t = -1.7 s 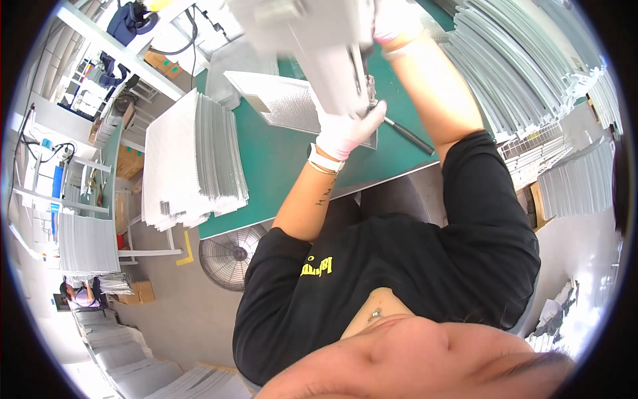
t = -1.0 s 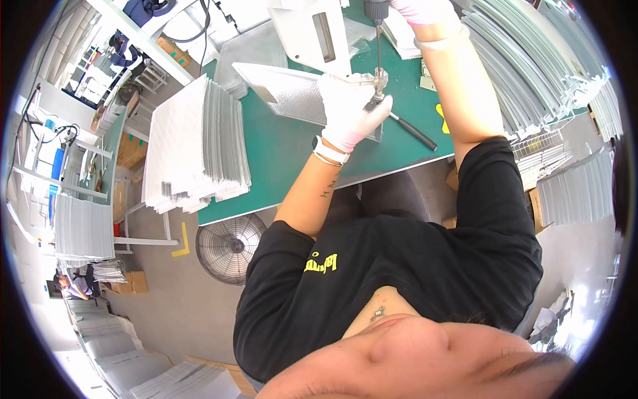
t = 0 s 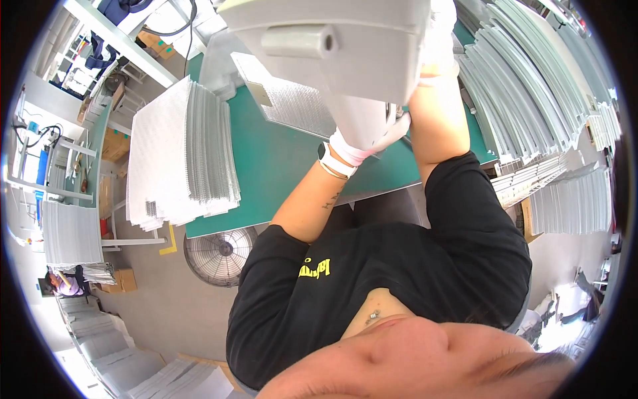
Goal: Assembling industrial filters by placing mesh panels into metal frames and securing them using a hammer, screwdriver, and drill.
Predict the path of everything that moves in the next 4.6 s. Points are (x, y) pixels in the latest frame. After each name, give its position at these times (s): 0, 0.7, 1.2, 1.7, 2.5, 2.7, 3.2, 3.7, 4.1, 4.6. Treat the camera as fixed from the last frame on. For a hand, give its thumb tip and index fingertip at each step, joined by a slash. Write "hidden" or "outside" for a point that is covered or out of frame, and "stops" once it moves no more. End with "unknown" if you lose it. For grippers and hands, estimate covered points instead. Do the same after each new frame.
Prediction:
metal-framed mesh filter: (299, 103) (300, 104) (300, 108) (312, 105) (328, 129) (331, 126) (315, 112) (317, 107) (312, 106) (296, 109)
orange drill with gray screw feeder: (359, 50) hidden hidden (461, 53) (461, 53) (461, 53) (461, 53) (461, 53) (461, 53) hidden
small black-handled hammer: (408, 143) (408, 143) (408, 143) (408, 143) (407, 133) (407, 131) (406, 126) (401, 130) (405, 131) (547, 104)
left hand: (410, 116)/(401, 106) (400, 114)/(393, 106) (390, 130)/(391, 110) (386, 115)/(387, 103) (391, 136)/(393, 117) (384, 120)/(391, 100) (386, 95)/(384, 82) (381, 87)/(378, 77) (377, 84)/(371, 77) (391, 82)/(370, 56)

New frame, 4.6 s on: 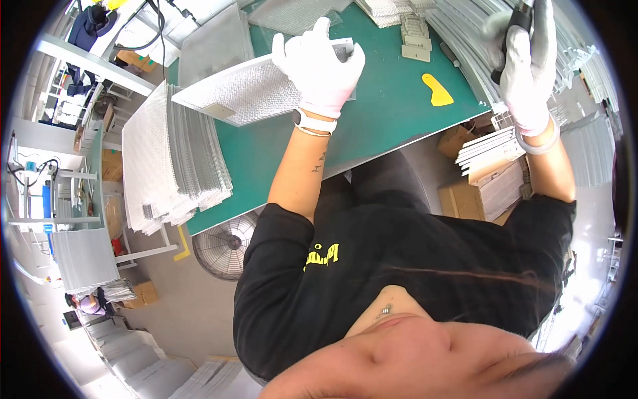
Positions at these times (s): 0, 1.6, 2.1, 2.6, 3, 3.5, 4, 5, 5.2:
metal-framed mesh filter: (264, 88) (300, 146) (320, 144) (345, 160) (357, 177) (364, 180) (368, 187) hidden hidden
orange drill with gray screw feeder: hidden hidden hidden (269, 56) (301, 62) (278, 100) (307, 88) (310, 117) (333, 113)
small black-handled hammer: (518, 25) (406, 105) stops
left hand: (356, 44)/(327, 22) (281, 181)/(271, 165) (284, 109)/(265, 98) (335, 131)/(319, 127) (349, 174)/(342, 152) (350, 178)/(349, 164) (347, 187)/(354, 169) (362, 194)/(361, 169) (358, 198)/(357, 173)

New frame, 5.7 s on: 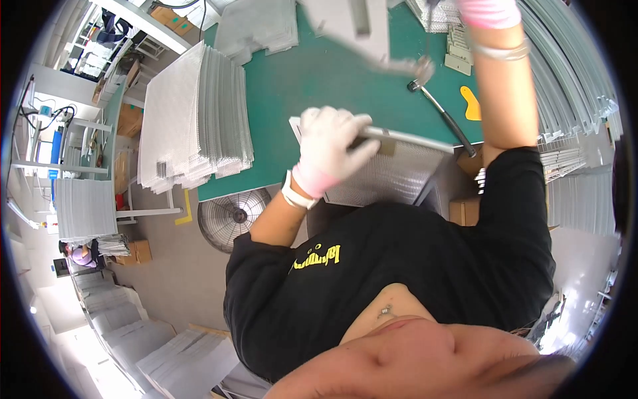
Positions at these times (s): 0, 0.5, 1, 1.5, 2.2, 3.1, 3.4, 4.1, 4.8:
metal-framed mesh filter: (377, 165) (338, 99) (342, 90) (336, 75) (328, 85) (322, 105) (319, 94) (348, 64) (342, 64)
orange drill with gray screw feeder: (379, 25) hidden hidden hidden outside stops
gray-and-white screwdriver: (492, 75) (492, 75) (492, 75) (492, 75) (492, 75) (492, 75) (492, 75) (533, 56) (457, 7)
left hand: (373, 142)/(367, 121) (284, 34)/(272, 37) (335, 58)/(338, 32) (428, 110)/(410, 94) (412, 128)/(397, 112) (396, 150)/(385, 135) (404, 141)/(392, 125) (439, 97)/(433, 79) (442, 101)/(440, 78)

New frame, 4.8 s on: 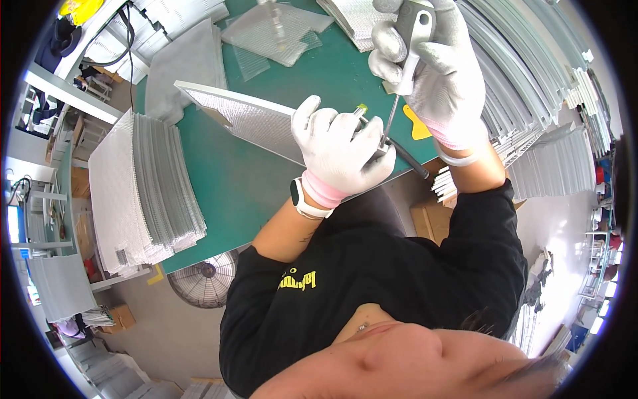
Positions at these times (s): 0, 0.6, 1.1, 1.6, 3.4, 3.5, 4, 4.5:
gray-and-white screwdriver: (411, 60) (420, 75) (419, 78) (402, 79) (370, 94) (357, 95) (370, 88) (366, 85)
left hand: (389, 146)/(384, 122) (383, 149)/(378, 130) (383, 152)/(377, 134) (382, 152)/(377, 133) (385, 159)/(379, 137) (385, 158)/(377, 137) stops
right hand: (473, 99)/(473, 2) (497, 32)/(426, 49) outside outside (377, 35)/(309, 44) (352, 33)/(301, 44) (380, 30)/(316, 45) (360, 32)/(304, 35)

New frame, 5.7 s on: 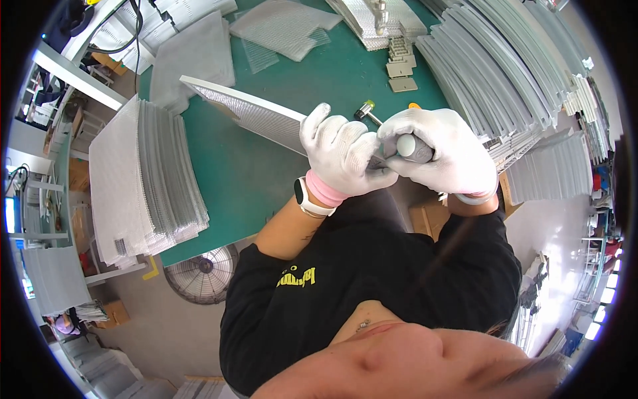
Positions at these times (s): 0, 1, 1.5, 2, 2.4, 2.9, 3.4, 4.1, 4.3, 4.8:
gray-and-white screwdriver: (404, 150) (414, 182) (379, 172) (381, 153) (383, 159) (385, 165) (384, 190) (375, 174) (389, 155) (388, 160)
left hand: (396, 159)/(373, 144) (391, 171)/(365, 161) (401, 159)/(371, 140) (395, 149)/(370, 119) (390, 162)/(364, 136) (395, 161)/(370, 139) (391, 160)/(370, 141) (393, 156)/(371, 134) (391, 157)/(372, 138) (398, 160)/(372, 137)
right hand: (397, 158)/(389, 136) (400, 187)/(391, 175) (395, 158)/(387, 148) (388, 143)/(384, 124) (382, 160)/(379, 153) (389, 162)/(387, 143) (389, 178)/(390, 165) (391, 159)/(381, 145) (399, 152)/(392, 136) (395, 161)/(388, 145)

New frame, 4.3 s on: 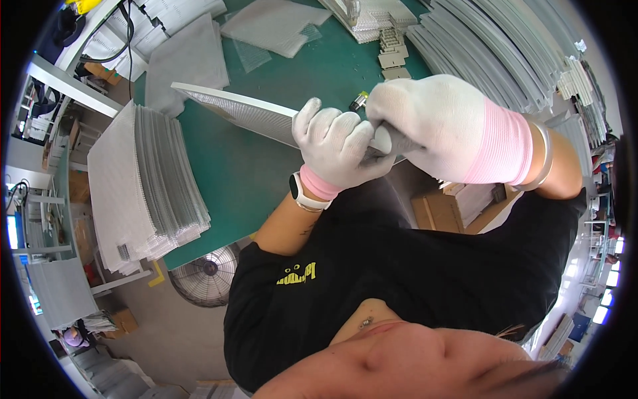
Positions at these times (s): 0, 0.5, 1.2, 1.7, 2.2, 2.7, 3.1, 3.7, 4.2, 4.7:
metal-framed mesh filter: (269, 118) (268, 118) (270, 116) (268, 128) (259, 155) (211, 198) (227, 181) (337, 172) (495, 13) hidden
gray-and-white screwdriver: (384, 141) (383, 146) (377, 155) (415, 127) (413, 93) (407, 123) stops
left hand: (388, 145)/(367, 128) (395, 148)/(367, 126) (396, 146)/(368, 124) (385, 154)/(364, 144) (365, 201)/(349, 194) (148, 283)/(156, 263) (126, 255)/(142, 240) (197, 147)/(213, 132) (232, 130)/(259, 113) (193, 183)/(202, 167)
right hand: (394, 138)/(386, 122) (391, 147)/(383, 132) (391, 144)/(385, 131) (422, 129)/(409, 113) (413, 100)/(408, 82) (356, 144)/(343, 129) (358, 123)/(343, 110) (427, 146)/(425, 112) (584, 112)/(583, 95) unknown

